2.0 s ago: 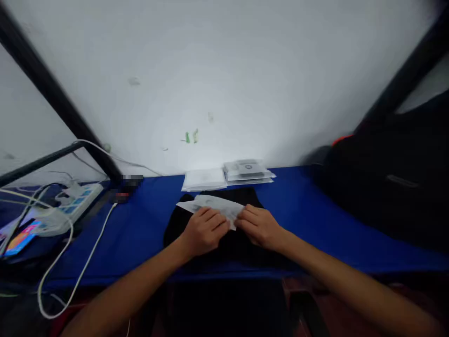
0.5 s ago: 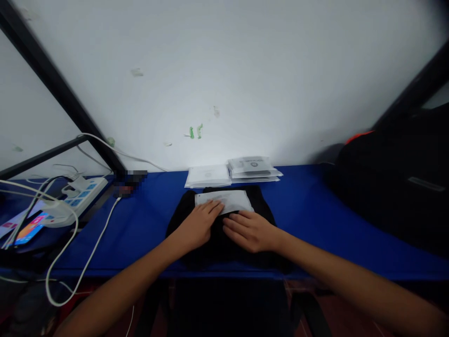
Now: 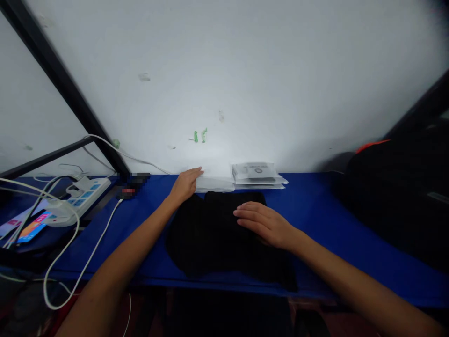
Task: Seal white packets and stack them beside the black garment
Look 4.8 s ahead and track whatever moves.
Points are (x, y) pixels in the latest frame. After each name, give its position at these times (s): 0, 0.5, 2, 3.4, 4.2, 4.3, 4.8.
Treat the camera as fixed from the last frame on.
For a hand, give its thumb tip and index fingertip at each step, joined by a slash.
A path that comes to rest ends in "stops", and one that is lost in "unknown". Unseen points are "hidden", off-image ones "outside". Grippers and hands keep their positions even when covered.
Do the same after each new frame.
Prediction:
frosted white logo packet: (257, 170) (257, 170) (257, 170) (257, 170) (251, 169) (250, 166) (228, 211)
black garment: (224, 238) (230, 236) (226, 234) (232, 234) (233, 253) stops
left hand: (193, 180)/(204, 173) (237, 238)/(243, 194) (188, 194)/(187, 197) (196, 227)/(196, 226) (209, 262)/(210, 220) (210, 260)/(210, 219) (207, 221)/(213, 224)
right hand: (251, 228)/(235, 224) (252, 213)/(242, 204) (263, 232)/(253, 213) (269, 226)/(268, 224) (266, 176)/(259, 169) (265, 174)/(259, 165) (248, 222)/(235, 214)

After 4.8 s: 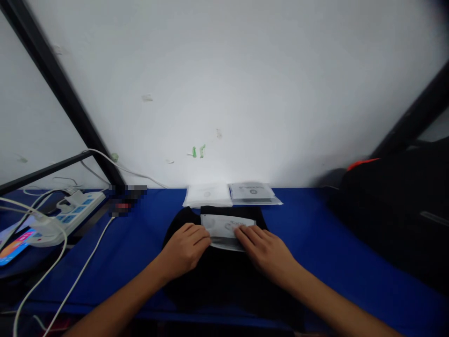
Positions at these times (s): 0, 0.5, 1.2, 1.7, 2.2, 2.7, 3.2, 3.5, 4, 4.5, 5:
frosted white logo packet: (227, 230) (217, 230) (231, 238) (238, 230) (232, 228) (231, 218) (212, 192) stops
black garment: (226, 267) (226, 267) (226, 267) (226, 267) (226, 267) (233, 263) (224, 257) (229, 257) (226, 255) stops
left hand: (205, 241)/(212, 244) (242, 259)/(248, 259) (222, 271)/(213, 263) (227, 240)/(223, 245) (219, 257)/(236, 234) (201, 212)/(213, 200) (216, 206)/(215, 194) (233, 257)/(237, 216) (198, 236)/(198, 214) (182, 215)/(180, 217) (205, 224)/(206, 226)
right hand: (248, 242)/(234, 233) (252, 254)/(240, 256) (271, 254)/(260, 257) (249, 261)/(232, 249) (238, 258)/(231, 254) (295, 284)/(280, 275) (266, 249)/(240, 241) (267, 240)/(246, 227) (278, 241)/(258, 238) (266, 256)/(253, 236) (259, 222)/(252, 218)

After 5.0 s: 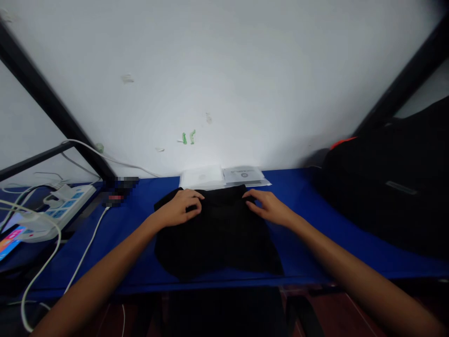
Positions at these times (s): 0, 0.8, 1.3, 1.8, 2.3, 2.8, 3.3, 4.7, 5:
frosted white logo packet: (245, 175) (245, 175) (245, 175) (245, 175) (241, 174) (222, 189) (224, 212) (230, 222) (231, 219)
black garment: (216, 231) (217, 231) (217, 232) (229, 258) stops
left hand: (198, 208)/(200, 209) (198, 189)/(197, 188) (195, 218)/(193, 216) (187, 238)/(181, 234) (201, 263)/(199, 221) (211, 262)/(211, 221) (205, 238)/(201, 212) (215, 240)/(207, 236) (218, 228)/(214, 232)
right hand: (249, 202)/(242, 199) (240, 188)/(240, 182) (238, 224)/(242, 218) (261, 252)/(266, 253) (253, 182)/(247, 175) (241, 197)/(230, 185) (256, 221)/(251, 221) (270, 225)/(258, 225) (265, 239)/(248, 235)

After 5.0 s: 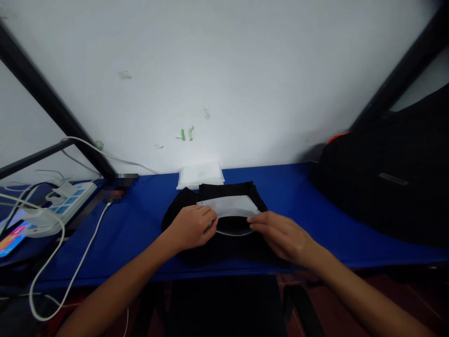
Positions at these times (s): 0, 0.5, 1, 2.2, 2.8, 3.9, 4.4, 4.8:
frosted white logo packet: (229, 211) (227, 205) (212, 166) (202, 172) stops
black garment: (224, 245) (224, 245) (221, 224) stops
left hand: (217, 219)/(213, 223) (214, 232)/(229, 210) (186, 180)/(200, 167) (191, 216)/(195, 197) (179, 201)/(180, 195) (205, 219)/(207, 210) (204, 182)/(204, 181) (205, 210)/(200, 204)
right hand: (262, 229)/(245, 225) (230, 224)/(223, 219) (249, 230)/(235, 222) (266, 208)/(256, 209) (262, 223)/(251, 208) (249, 194)/(244, 192) (247, 182)/(250, 184) (241, 199)/(243, 192)

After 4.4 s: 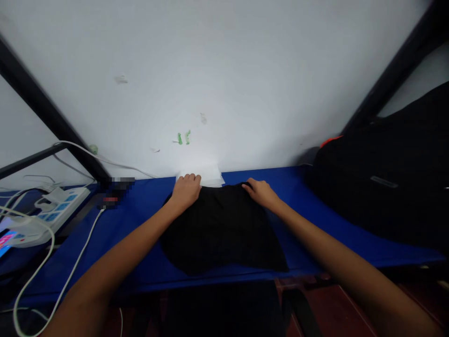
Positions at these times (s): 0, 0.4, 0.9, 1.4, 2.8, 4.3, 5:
left hand: (201, 187)/(202, 185) (202, 215)/(197, 209) (194, 262)/(196, 250) (199, 261)/(205, 221) (215, 229)/(213, 203) (189, 267)/(189, 251) (197, 195)/(198, 187)
right hand: (244, 186)/(247, 188) (238, 204)/(240, 197) (272, 238)/(261, 233) (291, 265)/(267, 259) unknown

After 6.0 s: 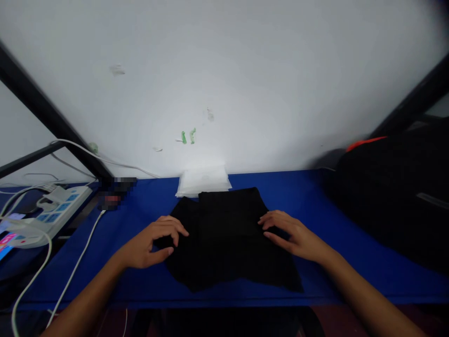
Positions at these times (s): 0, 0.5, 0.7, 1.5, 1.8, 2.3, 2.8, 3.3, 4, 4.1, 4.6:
frosted white logo packet: (203, 180) (203, 180) (203, 180) (203, 180) (203, 180) (203, 180) (203, 180) (207, 180) (222, 201) (219, 202) (230, 208)
black garment: (227, 238) (227, 238) (225, 238) (228, 239) (227, 239) (228, 239) (227, 241) (225, 240) (224, 250) stops
left hand: (177, 242)/(176, 243) (170, 232)/(164, 233) (167, 207)/(159, 202) (198, 231)/(185, 227) (194, 220)/(188, 218) (223, 247)/(220, 224) (210, 227)/(216, 220) (197, 191)/(199, 188) (214, 229)/(229, 210) (214, 233)/(230, 213) (216, 236)/(240, 220)
right hand: (268, 234)/(264, 232) (270, 238)/(263, 232) (267, 246)/(255, 232) (268, 244)/(257, 233) (270, 240)/(259, 230) (269, 240)/(259, 229) (237, 240)/(222, 210) (250, 225)/(235, 220) (237, 223)/(220, 214) (240, 228)/(221, 215) (235, 228)/(228, 221)

